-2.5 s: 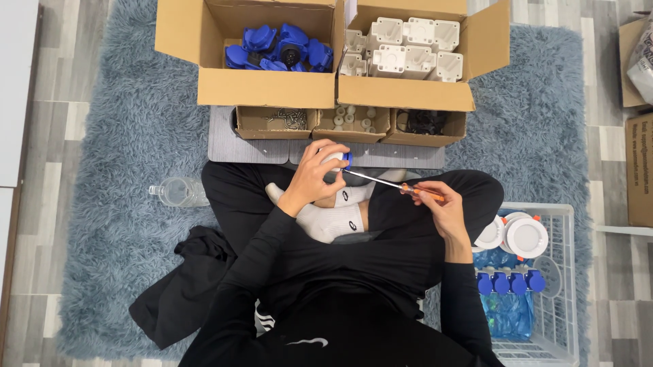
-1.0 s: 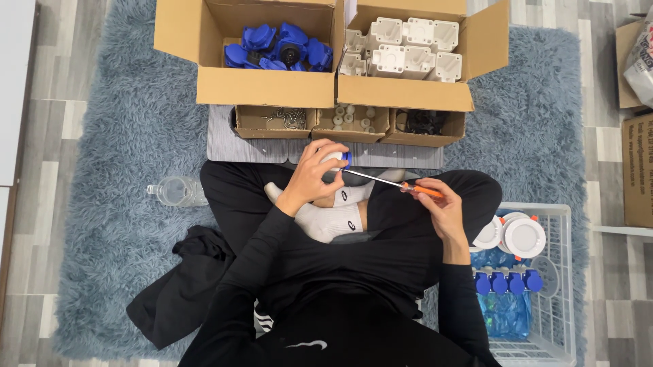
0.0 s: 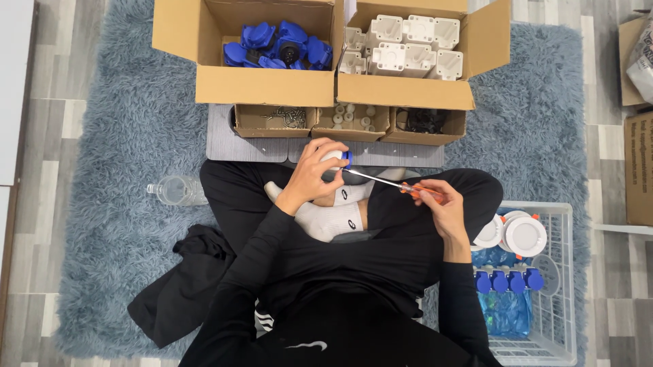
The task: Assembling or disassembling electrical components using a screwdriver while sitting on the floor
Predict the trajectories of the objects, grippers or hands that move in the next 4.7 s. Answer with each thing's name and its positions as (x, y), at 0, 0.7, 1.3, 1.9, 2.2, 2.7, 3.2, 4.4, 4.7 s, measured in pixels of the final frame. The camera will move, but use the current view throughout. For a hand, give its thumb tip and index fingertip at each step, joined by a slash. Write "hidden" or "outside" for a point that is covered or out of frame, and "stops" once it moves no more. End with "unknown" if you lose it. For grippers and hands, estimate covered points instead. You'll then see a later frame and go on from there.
left hand: (340, 171)/(345, 166) (341, 171)/(346, 164) (344, 170)/(346, 165) (346, 170)/(347, 164) (346, 170)/(346, 163) (346, 171)/(347, 163) (346, 167)/(352, 165) (346, 169)/(344, 143) (346, 170)/(347, 143)
right hand: (420, 191)/(422, 180) (424, 187)/(419, 182) (429, 190)/(424, 187) (433, 191)/(429, 187) (432, 191)/(429, 188) (433, 192)/(429, 188) (434, 192)/(430, 187) stops

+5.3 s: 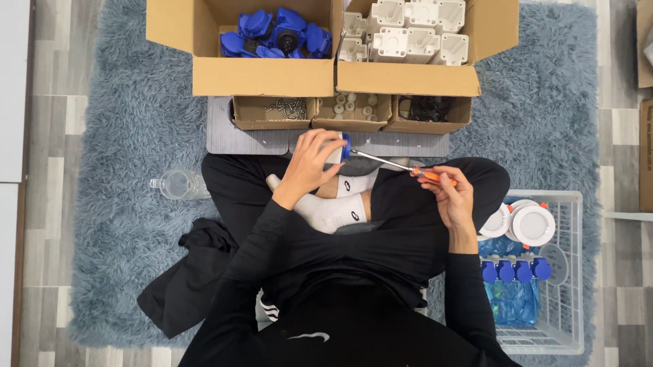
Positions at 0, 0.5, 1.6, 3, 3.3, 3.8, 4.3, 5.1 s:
orange-handled screwdriver: (406, 168) (403, 173) (400, 175) stops
left hand: (340, 162)/(346, 143) (340, 164)/(346, 153) (346, 163)/(346, 151) (345, 163)/(347, 157) stops
right hand: (445, 174)/(436, 167) (441, 176)/(433, 170) (434, 181)/(429, 174) (425, 178)/(418, 175) (421, 186)/(423, 176) (423, 179)/(421, 172) (428, 176)/(416, 176) (428, 182)/(424, 176)

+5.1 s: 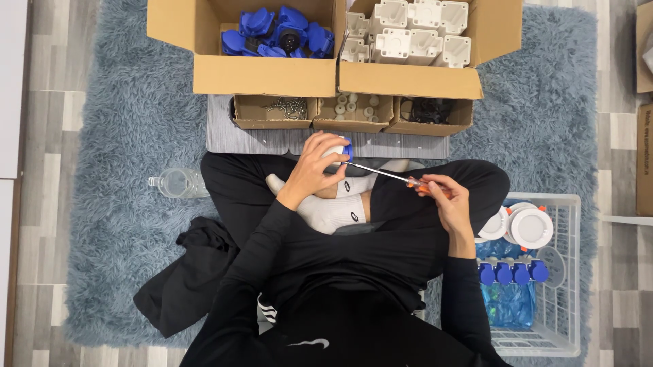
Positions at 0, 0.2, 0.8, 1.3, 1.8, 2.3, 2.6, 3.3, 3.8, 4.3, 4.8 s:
orange-handled screwdriver: (402, 179) (403, 180) (403, 180) (407, 181) (407, 181) (412, 183) (413, 183) (392, 229) (411, 273) stops
left hand: (347, 164)/(349, 159) (347, 164)/(349, 158) (347, 163)/(348, 156) (347, 161)/(348, 151) (347, 160)/(350, 158) (295, 116)/(294, 116) (299, 120)/(294, 121) (336, 166)/(355, 147) (340, 166)/(350, 151) (337, 167)/(348, 147) (338, 166)/(345, 145)
right hand: (431, 183)/(426, 176) (432, 184)/(427, 180) (433, 184)/(427, 181) (435, 184)/(428, 181) (436, 184)/(429, 181) (439, 183)/(432, 180) (439, 183)/(431, 180) (396, 221)/(393, 215) (365, 263)/(361, 257) (330, 310)/(329, 309) (311, 305)/(307, 308)

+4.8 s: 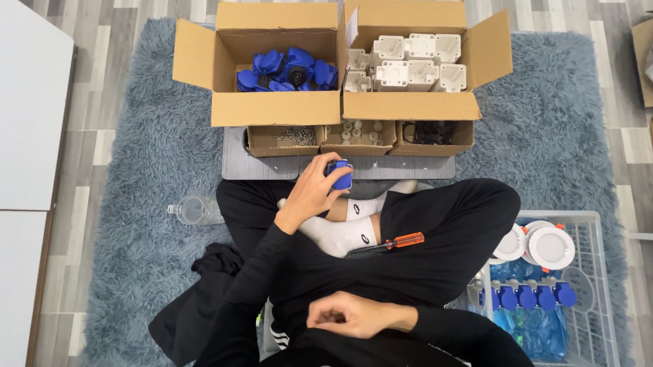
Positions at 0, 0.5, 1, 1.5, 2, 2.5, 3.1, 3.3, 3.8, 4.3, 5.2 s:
blue socket cover with black core: (340, 175) (340, 174) (337, 171) (336, 172) (335, 172) (343, 183) (342, 210) (342, 214) (351, 220) (333, 218) (340, 322)
left hand: (344, 190)/(349, 170) (343, 190)/(348, 168) (342, 187)/(348, 167) (341, 188)/(347, 166) (342, 188)/(345, 167) (350, 197)/(352, 180) (353, 227)/(350, 207) (353, 229)/(346, 213) (359, 234)/(350, 219) (347, 234)/(330, 216) (335, 357)/(343, 355)
right hand: (319, 328)/(316, 331) (338, 334)/(334, 343) (337, 322)/(326, 326) (305, 349)/(294, 355) (315, 353)/(314, 343) outside/(345, 366) (356, 283)/(361, 269) (373, 209)/(370, 202) (366, 204)/(359, 204) (432, 166)/(426, 169) (387, 249)/(385, 238)

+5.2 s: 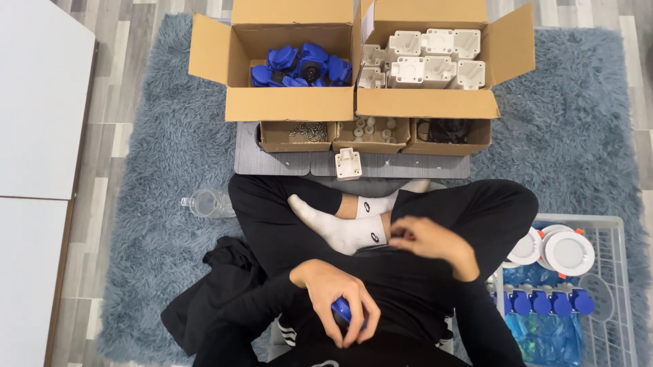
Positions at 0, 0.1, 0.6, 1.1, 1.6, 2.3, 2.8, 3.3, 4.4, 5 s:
orange-handled screwdriver: (388, 245) (392, 246) (394, 250) (402, 225) (395, 217) (397, 221) (396, 224) (381, 227) (372, 234) (379, 222)
blue socket cover with black core: (343, 311) (345, 318) (369, 279) (317, 194) (323, 197) (324, 202) (324, 205) (318, 201) (308, 205) (314, 191)
left hand: (337, 344)/(345, 343) (340, 347)/(343, 347) (382, 301)/(387, 295) (328, 195)/(313, 177) (328, 189)/(335, 186) (340, 192)/(339, 193) (340, 194)/(337, 198) (332, 187)/(328, 198) (323, 190)/(319, 203) (328, 177)/(325, 188)
right hand: (394, 243)/(393, 232) (393, 252)/(399, 244) (403, 253)/(400, 246) (416, 242)/(410, 223) (410, 237)/(407, 217) (409, 239)/(408, 225) (405, 242)/(405, 229) (389, 243)/(388, 230) (381, 242)/(370, 240) (382, 239)/(376, 229)

